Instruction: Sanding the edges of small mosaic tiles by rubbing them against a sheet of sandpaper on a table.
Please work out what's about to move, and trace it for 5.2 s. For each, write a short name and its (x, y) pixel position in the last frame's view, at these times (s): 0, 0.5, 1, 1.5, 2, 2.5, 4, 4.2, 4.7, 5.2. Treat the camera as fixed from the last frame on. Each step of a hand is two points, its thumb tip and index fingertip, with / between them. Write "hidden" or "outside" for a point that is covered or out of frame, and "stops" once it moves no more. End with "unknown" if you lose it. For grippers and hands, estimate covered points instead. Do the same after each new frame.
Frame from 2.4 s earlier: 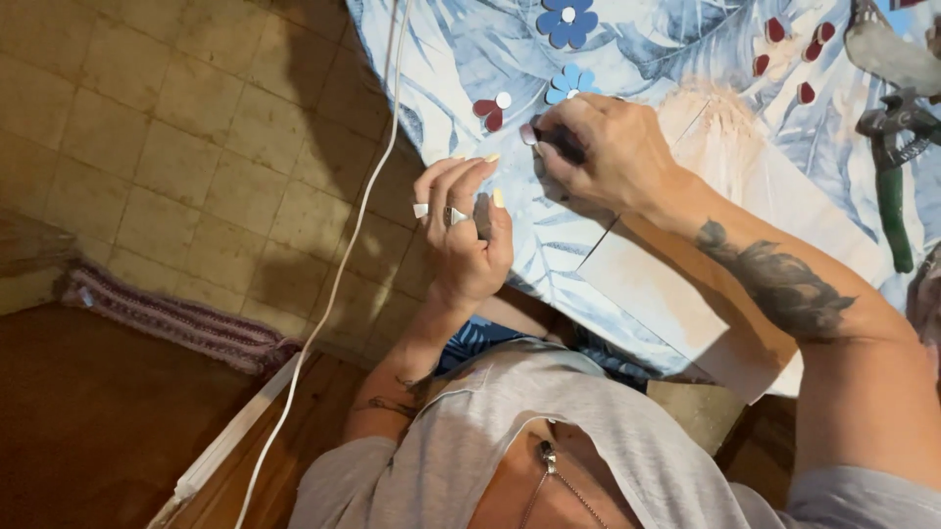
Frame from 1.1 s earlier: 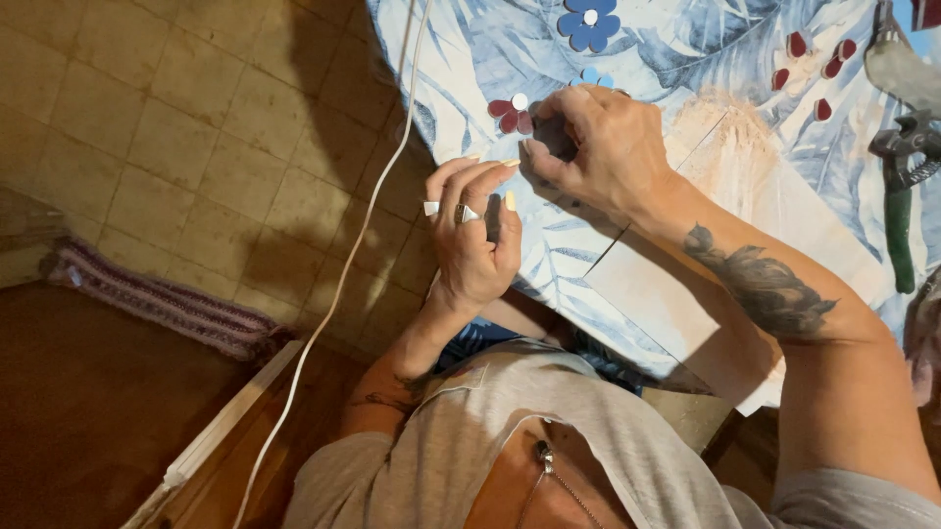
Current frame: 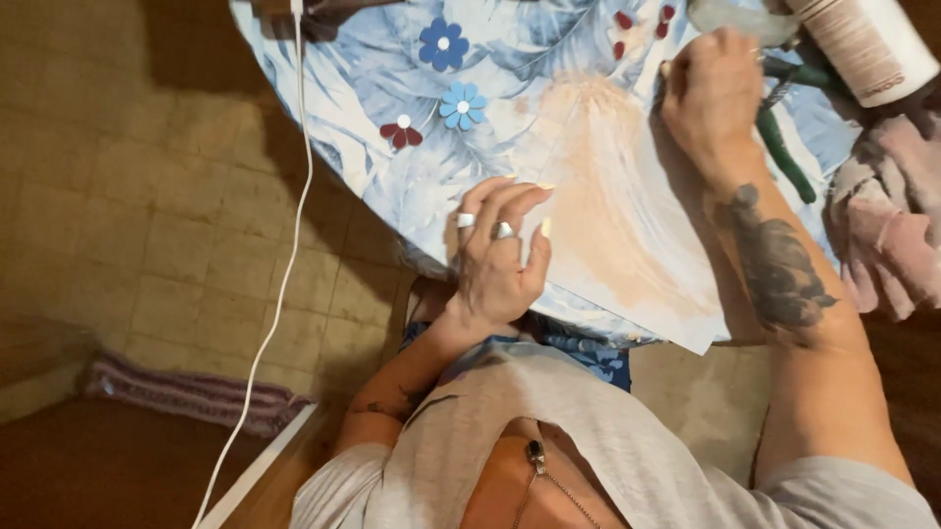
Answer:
dark red petal-shaped tile: hidden hidden (658, 78) (682, 134) (721, 198) (678, 235) (682, 235) (685, 243) hidden hidden
left hand: (541, 227)/(545, 192) (634, 238)/(643, 212) (633, 232)/(644, 214) (639, 220)/(646, 172) (665, 199)/(698, 167) (655, 230)/(663, 207) (650, 226)/(659, 205) (663, 245)/(673, 223) (630, 288)/(634, 244) (627, 298)/(639, 264)
right hand: (675, 63)/(691, 61) (663, 74)/(673, 70) (646, 83)/(659, 70) (672, 121)/(682, 113) (706, 173)/(737, 146) (665, 206)/(677, 166) (671, 202)/(670, 220) (682, 221)/(672, 242) (691, 253)/(701, 258) (660, 248)/(671, 251)

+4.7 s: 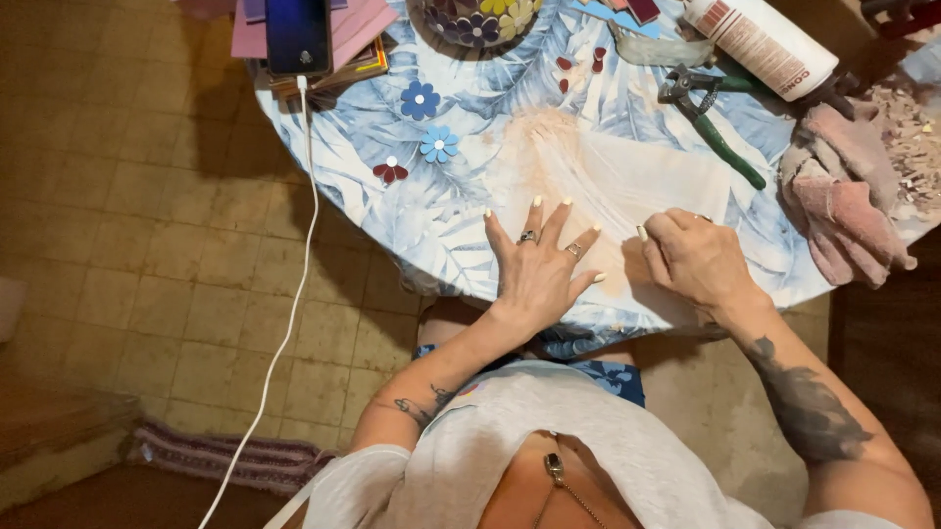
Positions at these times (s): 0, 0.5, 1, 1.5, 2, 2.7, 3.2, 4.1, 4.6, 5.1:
dark red petal-shaped tile: hidden hidden hidden hidden hidden hidden hidden (626, 235) (638, 201) (638, 208)
left hand: (597, 273)/(595, 234) (597, 284)/(604, 253) (599, 286)/(605, 253) (600, 283)/(604, 252) (600, 282)/(604, 250) (599, 281)/(603, 250) (600, 284)/(606, 251) (628, 250)/(642, 215) (622, 220)/(639, 187) (628, 220)/(638, 192)
right hand: (649, 238)/(659, 242) (623, 239)/(634, 240) (630, 246)/(641, 248) (566, 162)/(576, 160) (589, 195)/(602, 197) (584, 189)/(595, 189) (656, 263)/(668, 263) (630, 237)/(641, 251) (646, 175)/(632, 204) (646, 176)/(635, 209)

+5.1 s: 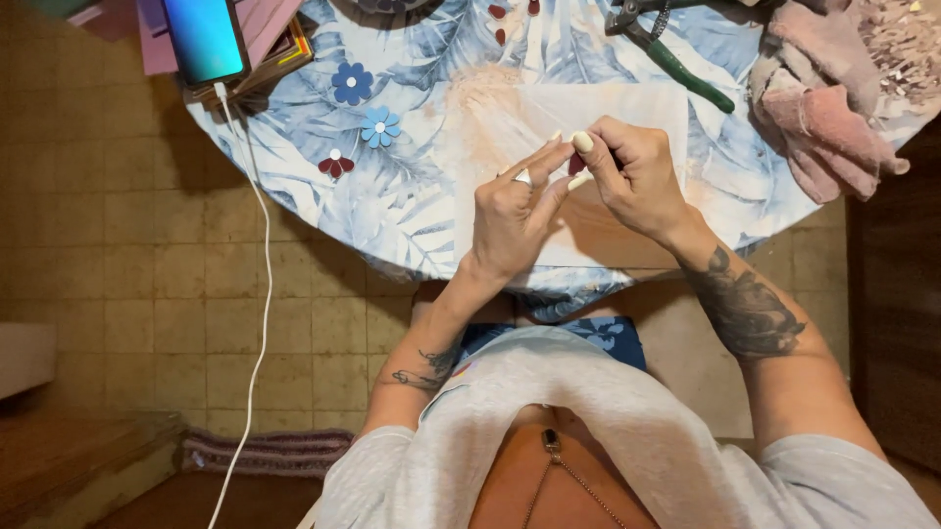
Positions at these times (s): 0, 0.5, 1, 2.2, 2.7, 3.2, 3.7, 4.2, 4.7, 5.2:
dark red petal-shaped tile: (576, 165) hidden hidden hidden hidden hidden (579, 179) (574, 190) hidden hidden
left hand: (569, 180)/(573, 147) (570, 242)/(571, 196) (561, 255)/(560, 216) (557, 253)/(560, 210) (559, 253)/(562, 209) (563, 252)/(562, 211) (557, 217)/(554, 173) (567, 211)/(572, 180) (546, 247)/(541, 207) (539, 249)/(537, 208)
right hand: (578, 128)/(576, 165) (626, 201)/(639, 200) (490, 125)/(508, 125) (543, 161)/(555, 161) (603, 208)/(627, 212) (572, 190)/(586, 186) (580, 162)/(583, 196) (575, 176)/(578, 208) (590, 199)/(602, 198) (567, 188)/(589, 194)

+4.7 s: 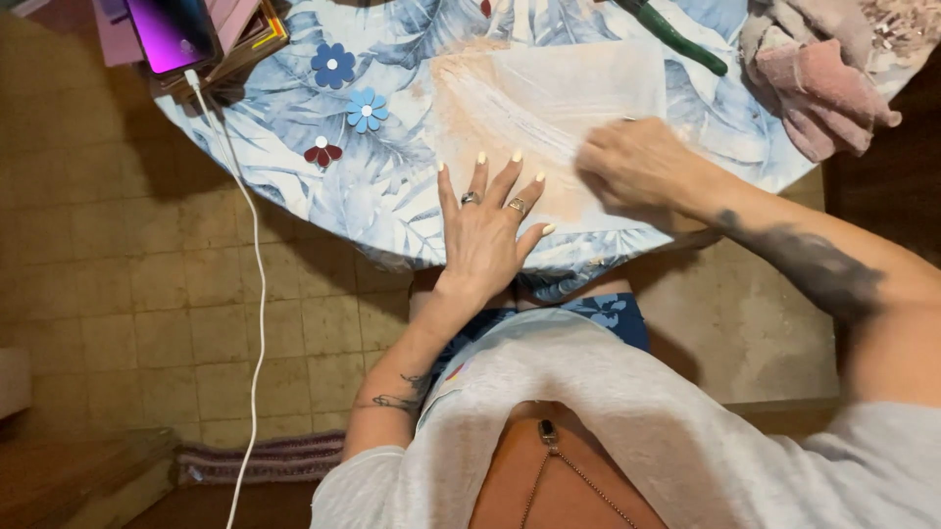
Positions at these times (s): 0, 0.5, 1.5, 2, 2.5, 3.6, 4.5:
left hand: (548, 223)/(540, 182) (540, 226)/(535, 184) (542, 196)/(535, 151) (557, 169)/(561, 141) (548, 197)/(545, 168) (539, 217)/(540, 193) (532, 218)/(533, 188)
right hand: (588, 171)/(600, 169) (564, 161)/(587, 166) (598, 127)/(608, 136) (566, 139)/(574, 169) (593, 167)/(612, 166) (478, 113)/(501, 118) (557, 152)/(572, 158)

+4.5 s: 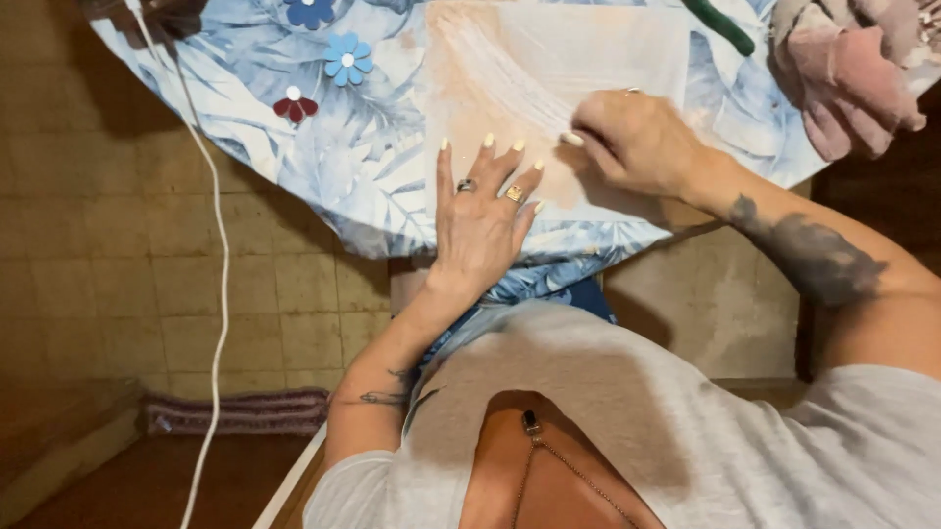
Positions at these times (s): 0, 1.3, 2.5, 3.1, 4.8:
left hand: (533, 207)/(537, 175) (530, 205)/(536, 170) (557, 181)/(559, 145) (542, 201)/(546, 160) (569, 159)/(563, 140)
right hand: (567, 137)/(583, 145) (532, 120)/(550, 119) (642, 129)/(653, 126) (574, 141)/(590, 137) (577, 137)/(584, 151)

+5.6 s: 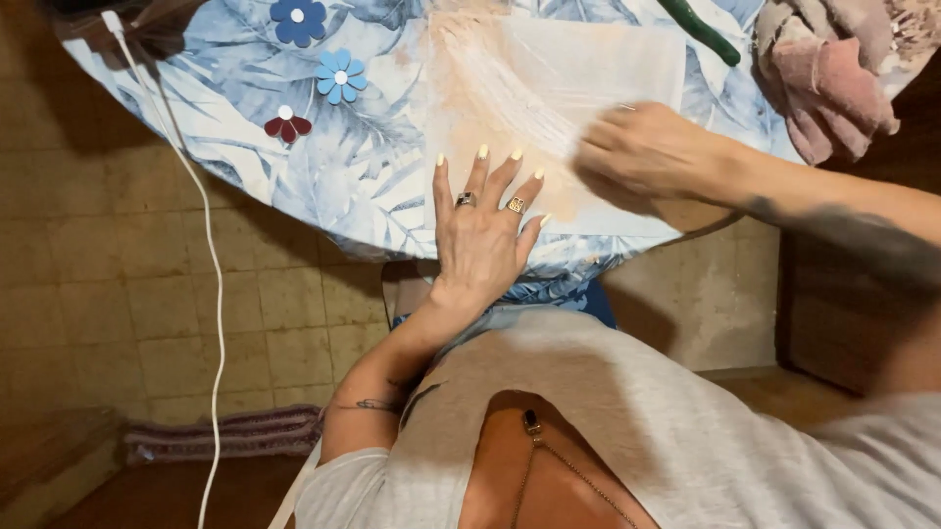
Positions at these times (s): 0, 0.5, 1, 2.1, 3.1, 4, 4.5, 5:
left hand: (540, 217)/(539, 178) (541, 214)/(542, 175) (562, 198)/(558, 148) (550, 228)/(545, 190) (551, 235)/(544, 190) (551, 204)/(565, 167) (541, 226)/(546, 203) (529, 242)/(532, 212)
right hand: (577, 163)/(597, 160) (478, 61)/(486, 67) (615, 144)/(610, 156) (600, 171)/(608, 176) (468, 81)/(495, 93) (573, 176)/(563, 192) (607, 196)/(611, 199) (547, 193)/(555, 193)

